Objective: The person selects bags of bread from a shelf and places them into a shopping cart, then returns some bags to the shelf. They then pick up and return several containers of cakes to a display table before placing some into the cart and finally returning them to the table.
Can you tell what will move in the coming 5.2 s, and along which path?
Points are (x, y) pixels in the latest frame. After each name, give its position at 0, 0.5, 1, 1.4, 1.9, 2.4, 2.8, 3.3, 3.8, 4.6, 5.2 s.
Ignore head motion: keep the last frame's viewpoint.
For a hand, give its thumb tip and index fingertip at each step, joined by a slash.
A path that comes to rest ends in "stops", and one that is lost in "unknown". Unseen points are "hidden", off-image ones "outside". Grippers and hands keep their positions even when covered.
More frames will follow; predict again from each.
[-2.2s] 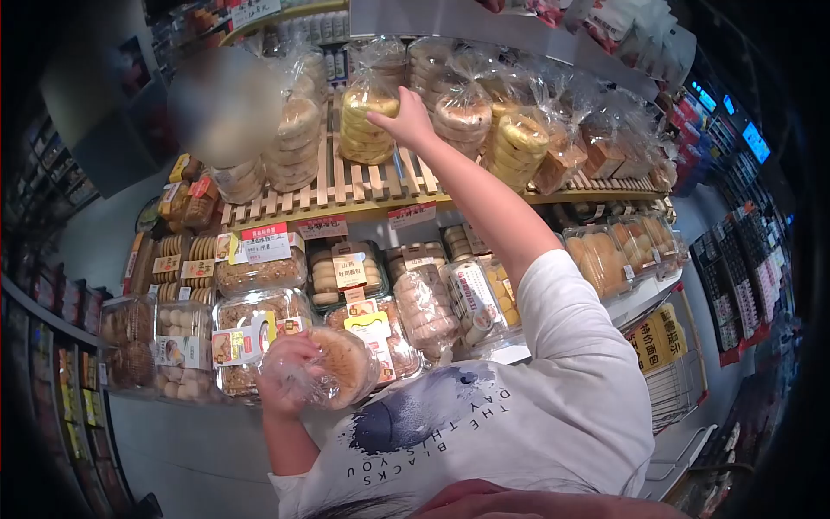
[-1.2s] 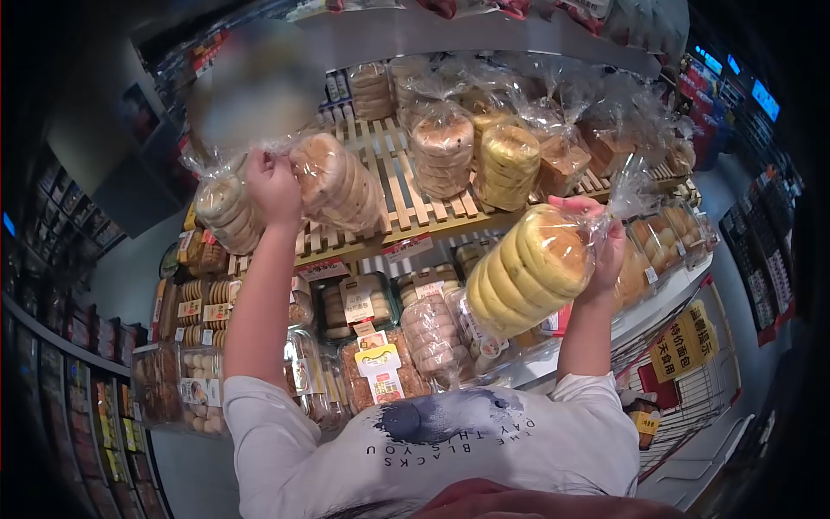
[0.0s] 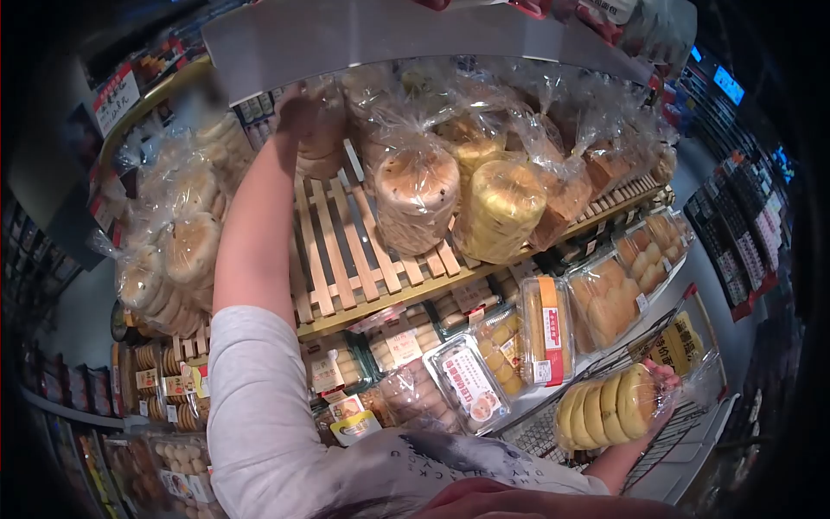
bag of yellow round breads: (607, 407) (569, 385) (568, 408) (571, 412) (578, 394) (583, 389) (575, 387) (529, 386) (459, 430) (554, 387) (562, 380)
bag of pale brown round breads: (415, 396) (415, 396) (413, 393) (404, 387) (324, 258) (324, 167) stops
bag of yellow round breads: (501, 210) (501, 210) (501, 210) (501, 210) (501, 210) (501, 210) (501, 210) (501, 210) (501, 210) (505, 207) (471, 302)
left hand: (321, 100)/(314, 87) (347, 176)/(323, 150) (437, 445)/(467, 434) (423, 423)/(444, 414) (251, 234)/(250, 207) (293, 129)/(288, 121) (308, 136)/(293, 125) (447, 403)/(434, 330) (456, 504)/(434, 432) (547, 218)/(509, 175) (462, 266)/(445, 267)
right hand: (675, 385)/(665, 384) (641, 363)/(631, 355) (637, 393)/(627, 382) (635, 395)/(630, 389) (646, 372)/(636, 368) (648, 364)/(639, 361) (638, 362)/(633, 357) (595, 359)/(592, 347) (518, 433)/(514, 409) (601, 396)/(610, 391) (612, 381)/(621, 379)

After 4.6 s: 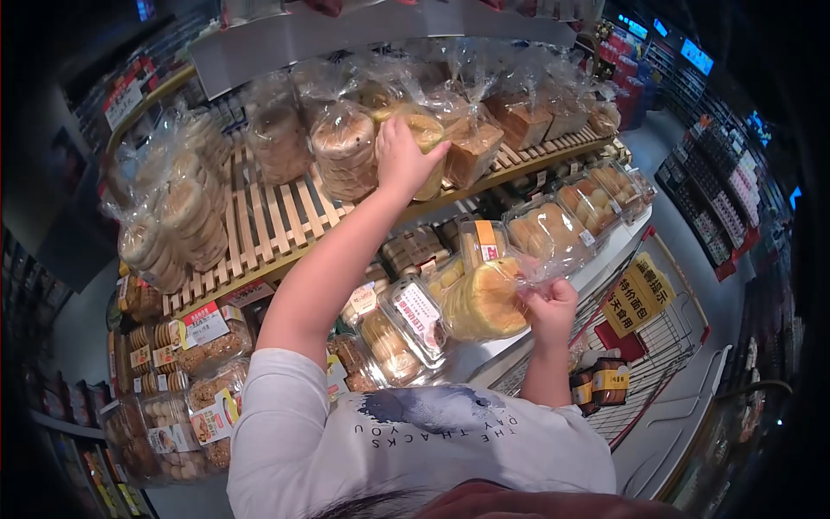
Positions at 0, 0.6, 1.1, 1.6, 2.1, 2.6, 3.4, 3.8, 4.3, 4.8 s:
bag of yellow round breads: (486, 301) (496, 296) (480, 301) (453, 218) (407, 151) (416, 156) stops
bag of yellow round breads: (418, 151) (385, 216) (243, 195) (244, 200) (241, 200) (241, 200) (241, 200) (241, 200) (241, 200) hidden
metal shopping cart with red trim: (632, 348) (632, 348) (632, 348) (632, 348) (632, 348) (632, 348) (632, 348) (615, 395) (633, 401) (636, 386)
left hand: (439, 145)/(405, 119) (351, 166)/(341, 170) (223, 173)/(213, 176) (233, 187)/(208, 177) (249, 249)/(231, 228) (299, 355)/(288, 336) (428, 417)/(432, 410) (481, 436)/(474, 436) (534, 444)/(525, 440) (524, 406)/(514, 402)
right hand: (520, 290)/(529, 285) (533, 278)/(541, 275) (509, 281)/(517, 277) (471, 174)/(479, 180) (412, 111)/(426, 119) (426, 127)/(461, 109) (524, 441)/(538, 439) (514, 457)/(516, 456) (554, 476)/(558, 475) (576, 477)/(581, 475)

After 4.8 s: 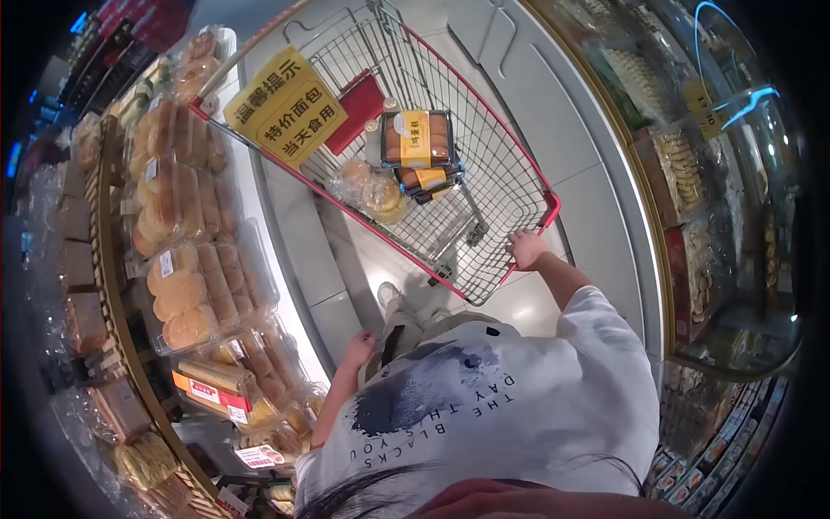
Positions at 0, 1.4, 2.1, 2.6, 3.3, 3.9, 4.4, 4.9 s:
bag of pale brown round breads: (354, 180) (354, 180) (365, 192) (367, 204) (361, 195) (349, 149) (279, 241) (267, 439)
bag of yellow round breads: (383, 199) (383, 199) (383, 199) (393, 194) (421, 211) (480, 200) (481, 142) (294, 240)
metal shopping cart with red trim: (405, 162) (460, 74) (398, 72) (251, 157) stops
left hand: (377, 333)/(372, 336) (418, 246)/(410, 251) (359, 168)/(354, 169) (364, 176)/(359, 176) (360, 174)/(357, 174) (335, 121)/(324, 126) (232, 271)/(237, 281) (265, 515)/(267, 510)
right hand: (512, 263)/(513, 250) (546, 200)/(545, 199) (475, 188)/(465, 183) (384, 172)/(390, 170) (427, 192)/(417, 185) (492, 188)/(487, 183) (487, 116)/(493, 114) (250, 210)/(228, 178)

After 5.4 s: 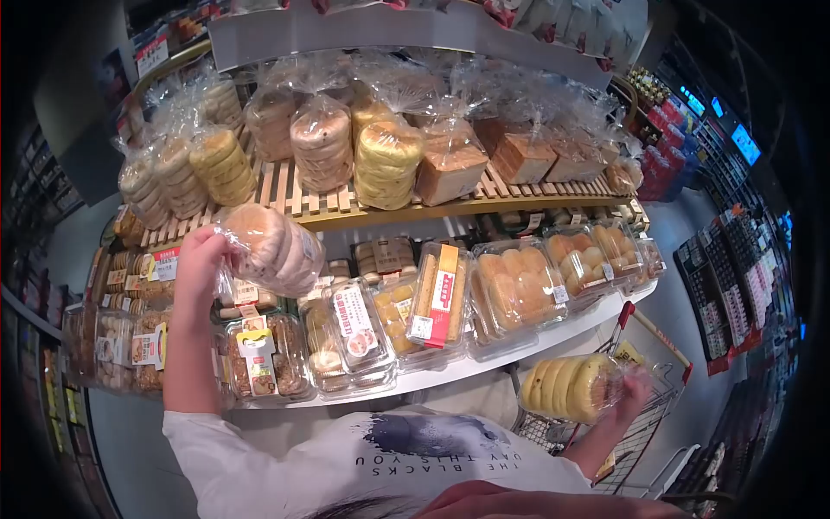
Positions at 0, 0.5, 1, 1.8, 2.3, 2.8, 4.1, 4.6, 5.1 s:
bag of yellow round breads: (223, 166) (223, 166) (223, 166) (223, 166) (223, 166) (223, 166) (225, 130) (229, 133) (219, 130)
bag of pale brown round breads: (274, 249) (260, 156) (268, 153) stops
bag of yellow round breads: (568, 388) (574, 333) (578, 342) (476, 336) (361, 330) (353, 288) (561, 335) (561, 349) (403, 290)
left hand: (225, 243)/(235, 245) (238, 100)/(244, 110) (260, 101)/(263, 122) (365, 367)/(381, 277) (323, 381)/(335, 276) (333, 360)/(293, 266) (206, 93)/(206, 98) (217, 103)/(211, 104) (326, 357)/(319, 243)
right hand: (628, 382)/(636, 368) (624, 320)/(627, 317) (630, 331)/(632, 329) (542, 318)/(552, 314) (396, 277)/(403, 192) (348, 350)/(363, 255) (593, 356)/(583, 327) (590, 370)/(582, 341) (388, 336)/(427, 250)

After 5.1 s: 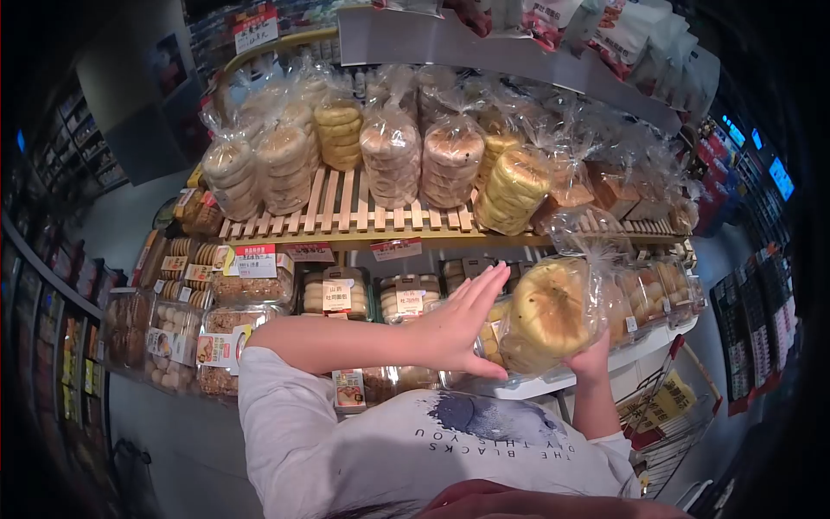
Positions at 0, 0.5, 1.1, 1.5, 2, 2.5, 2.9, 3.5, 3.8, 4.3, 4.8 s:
bag of yellow round breads: (549, 315) (396, 254) (335, 176) (352, 179) hidden hidden hidden hidden hidden hidden hidden
metal shopping cart with red trim: (661, 422) (661, 422) (661, 422) (666, 475) (672, 487) (677, 491) (710, 463) (705, 450) (713, 453) (717, 473) hidden
left hand: (501, 377)/(504, 270) (405, 282)/(351, 223) (352, 177)/(301, 171) (373, 178)/(316, 166) (649, 333)/(661, 307) (685, 391)/(696, 375) (685, 370)/(690, 355) (686, 366)/(687, 360) (676, 383)/(684, 369) (663, 443)/(670, 416) (669, 460)/(683, 446)
right hand: (556, 356)/(578, 283) (527, 337)/(541, 274) (625, 432)/(630, 433) (574, 488)/(588, 496) (573, 499)/(581, 499) (590, 504)/(590, 506) (611, 505)/(605, 511) (616, 498)/(612, 502) (633, 496)/(625, 496) (648, 485)/(642, 481) (654, 518)/outside

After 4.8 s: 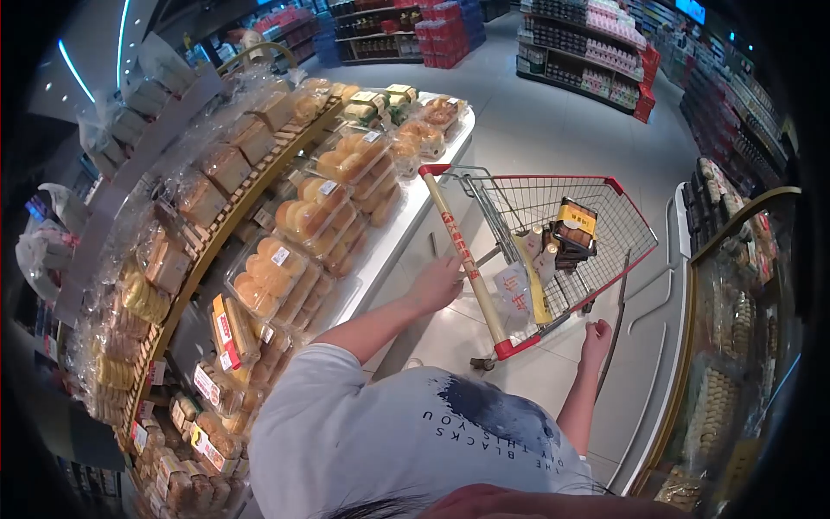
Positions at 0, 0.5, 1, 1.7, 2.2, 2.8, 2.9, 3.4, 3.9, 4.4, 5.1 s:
metal shopping cart with red trim: (545, 253) (573, 227) (561, 190) (605, 172) (613, 147) (572, 118) (569, 116) (562, 108) (579, 113) (585, 115) (587, 115)
left hand: (459, 288)/(463, 255) (474, 262)/(487, 246) (488, 250)/(500, 243) (539, 221)/(539, 211) (559, 199)/(558, 188) (570, 161)/(567, 154) (571, 156)/(568, 149) (547, 121)/(536, 126) (559, 124)/(552, 126) (560, 128)/(554, 130) (555, 130)/(545, 136)
right hand: (588, 323)/(598, 320) (557, 327)/(564, 330) (587, 304)/(591, 315) (630, 247)/(632, 254) (636, 215)/(639, 225) (634, 182)/(642, 187) (633, 179)/(641, 183) (626, 162)/(633, 165) (631, 171)/(634, 171) (629, 165)/(633, 166) (634, 163)/(636, 164)

